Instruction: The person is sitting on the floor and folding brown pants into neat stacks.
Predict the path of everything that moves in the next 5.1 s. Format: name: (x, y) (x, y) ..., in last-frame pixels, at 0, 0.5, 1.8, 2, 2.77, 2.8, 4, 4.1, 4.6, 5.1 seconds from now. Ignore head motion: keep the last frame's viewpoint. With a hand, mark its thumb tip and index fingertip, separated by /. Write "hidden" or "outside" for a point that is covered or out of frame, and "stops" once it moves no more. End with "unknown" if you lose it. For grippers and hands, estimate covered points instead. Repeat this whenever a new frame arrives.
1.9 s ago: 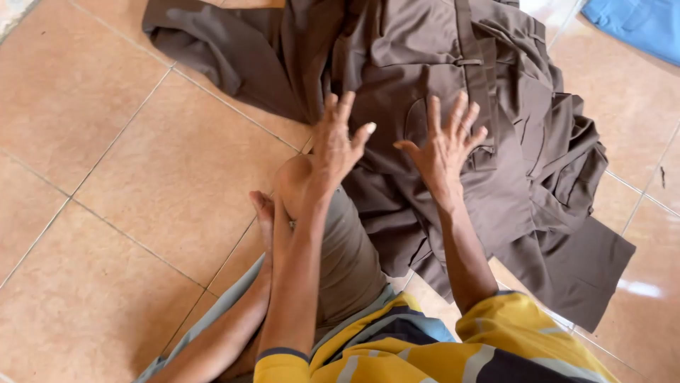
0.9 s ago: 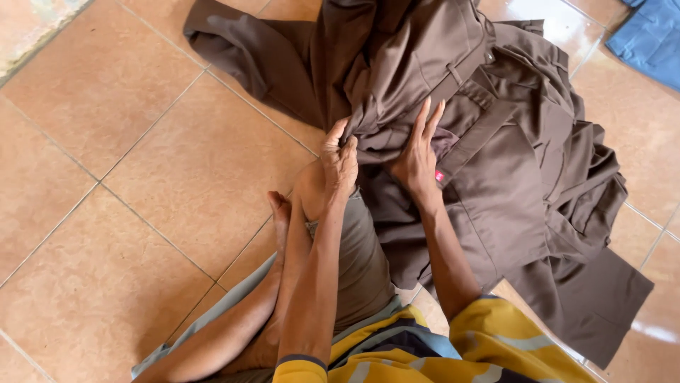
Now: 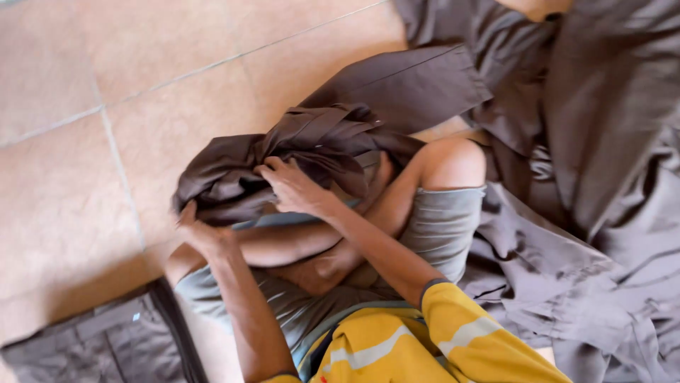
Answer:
brown pants: (313, 144) (328, 141) (278, 151) (278, 150) (270, 159) (268, 160) (287, 158) (284, 158) (264, 162) (254, 173)
left hand: (187, 193)/(186, 188) (283, 185)/(245, 190) (287, 186)/(252, 167) (286, 182)/(253, 165) (282, 186)/(282, 179) (282, 186)/(283, 180) (318, 198)/(290, 179) (323, 190)/(284, 166) (239, 151)/(225, 142) (175, 169)/(183, 176)
right hand: (271, 204)/(257, 170) (369, 155)/(378, 109) (285, 199)/(310, 200) (282, 206)/(305, 205) (323, 172)/(317, 177) (324, 161)/(316, 168) (365, 124)/(380, 144) (363, 122)/(372, 147) (334, 143)/(335, 136) (317, 209)/(320, 190)

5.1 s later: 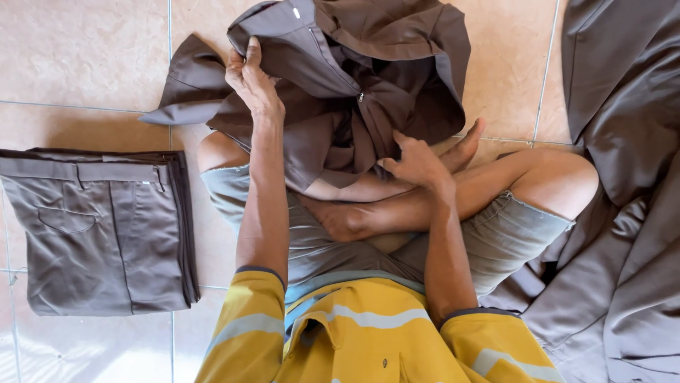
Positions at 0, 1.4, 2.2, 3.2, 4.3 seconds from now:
brown pants: (340, 90) (387, 82) (335, 70) (390, 33) (409, 48)
left hand: (252, 42)/(258, 55) (479, 81)/(506, 38) (417, 54)/(409, 35) (251, 61)/(235, 63) (225, 70)/(220, 72)
right hand: (383, 161)/(392, 140) (496, 139)/(521, 93) (299, 149)/(310, 108) (384, 143)/(378, 116) (461, 77)/(471, 50)

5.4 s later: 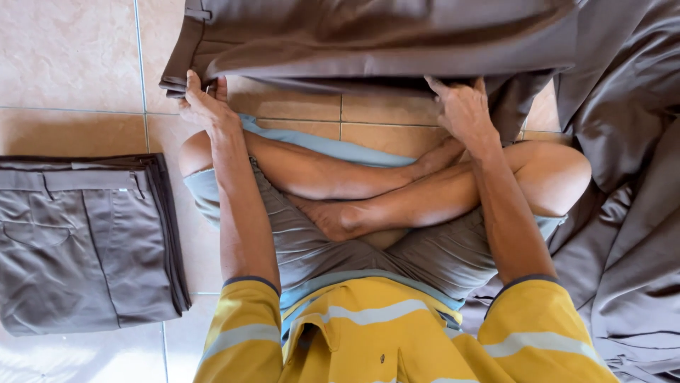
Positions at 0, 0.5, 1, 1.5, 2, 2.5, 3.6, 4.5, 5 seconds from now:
brown pants: (367, 37) (382, 48) (386, 45) (368, 48) (360, 54) (361, 30) (350, 17) (309, 50) (316, 48)
left hand: (190, 73)/(190, 82) (192, 74)/(190, 81) (191, 73)/(192, 80) (185, 71)/(185, 83) (181, 77)/(184, 84) (179, 77)/(183, 85) (280, 26)/outside (182, 83)/(185, 66) (212, 84)/(208, 59)
right hand: (448, 109)/(426, 79) (448, 69)/(459, 49) (463, 57)/(457, 52) (441, 105)/(439, 96) (442, 122)/(428, 109) (447, 69)/(448, 67) (413, 66)/(431, 48) (410, 82)/(410, 55) (411, 75)/(417, 65)

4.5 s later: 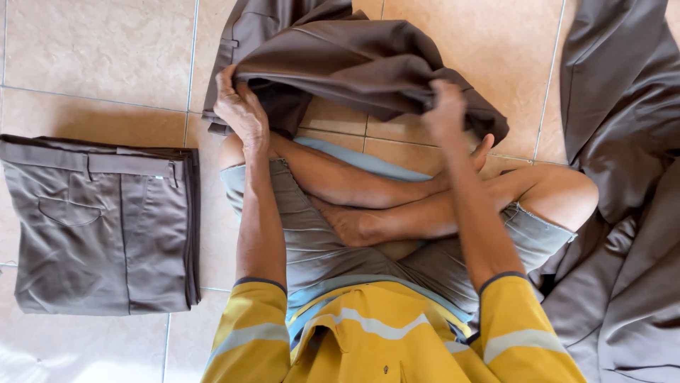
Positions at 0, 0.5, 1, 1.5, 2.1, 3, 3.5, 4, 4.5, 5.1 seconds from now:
brown pants: (345, 66) (352, 64) (334, 79) (335, 79) (341, 54) (408, 39) (376, 62) (367, 64) (352, 59) (349, 54)
left hand: (233, 82)/(238, 68) (257, 87)/(258, 65) (241, 85)/(241, 69) (238, 85)/(237, 69) (244, 81)/(242, 63) (260, 1)/outside (235, 122)/(242, 101) (319, 116)/(318, 85) (348, 116)/(334, 83) (369, 125)/(349, 90)
right hand: (430, 105)/(432, 80) (433, 96)/(440, 88) (383, 122)/(383, 123) (374, 127)/(372, 130) (424, 84)/(422, 70) outside/(620, 7) (451, 134)/(446, 115) (437, 131)/(437, 116) (483, 111)/(485, 112) (468, 80)/(470, 72)

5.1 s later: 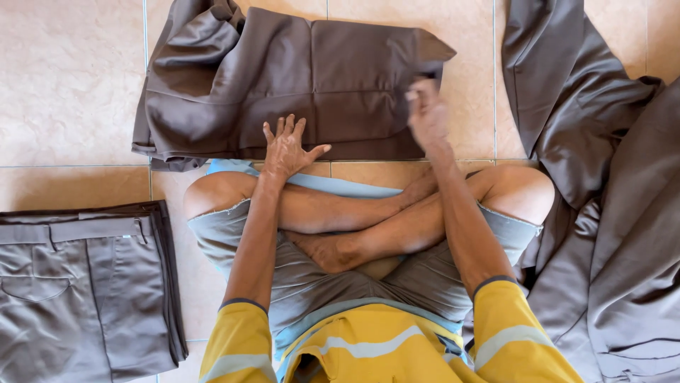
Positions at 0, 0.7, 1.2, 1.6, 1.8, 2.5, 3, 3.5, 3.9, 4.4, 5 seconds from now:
brown pants: (297, 87) (286, 90) (271, 89) (292, 89) (284, 93) (285, 98) (281, 105) (306, 94) (314, 88) (302, 97) (302, 98)
left hand: (328, 151)/(304, 120) (292, 124)/(276, 86) (320, 156)/(317, 118) (300, 149)/(292, 117) (290, 141)/(279, 117) (246, 136)/(239, 135) (377, 117)/(370, 107) (343, 145)/(340, 145) (289, 128)/(268, 96) (267, 133)/(255, 147) (293, 153)/(279, 155)
right hand: (414, 96)/(414, 89) (400, 112)/(411, 104) (370, 120)/(379, 91) (373, 133)/(383, 101) (381, 129)/(391, 107) (392, 119)/(412, 102) (378, 113)/(380, 98) (446, 73)/(488, 28) (438, 73)/(449, 48) (434, 110)/(455, 96) (454, 101)/(461, 109)

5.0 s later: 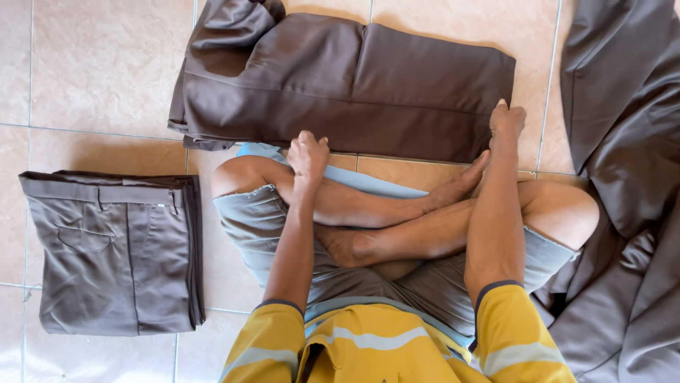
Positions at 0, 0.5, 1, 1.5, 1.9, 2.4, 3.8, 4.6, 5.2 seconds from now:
brown pants: (340, 87) (315, 85) (320, 90) (324, 99) (318, 102) (305, 96) (349, 91) (323, 90) (283, 91)
left hand: (325, 142)/(311, 143) (304, 107)/(266, 83) (327, 144)/(325, 132) (318, 143)/(326, 147) (333, 147)/(331, 125) (343, 138)/(335, 122) (351, 143)/(346, 119) (377, 166)/(394, 145) (377, 165)/(373, 161)
right hand: (502, 103)/(508, 112) (470, 99)/(480, 109) (482, 100)/(484, 106) (487, 104)/(495, 106) (488, 102)/(494, 107) (443, 100)/(453, 102) (523, 101)/(558, 98) (473, 95)/(474, 90) (391, 102)/(403, 104)

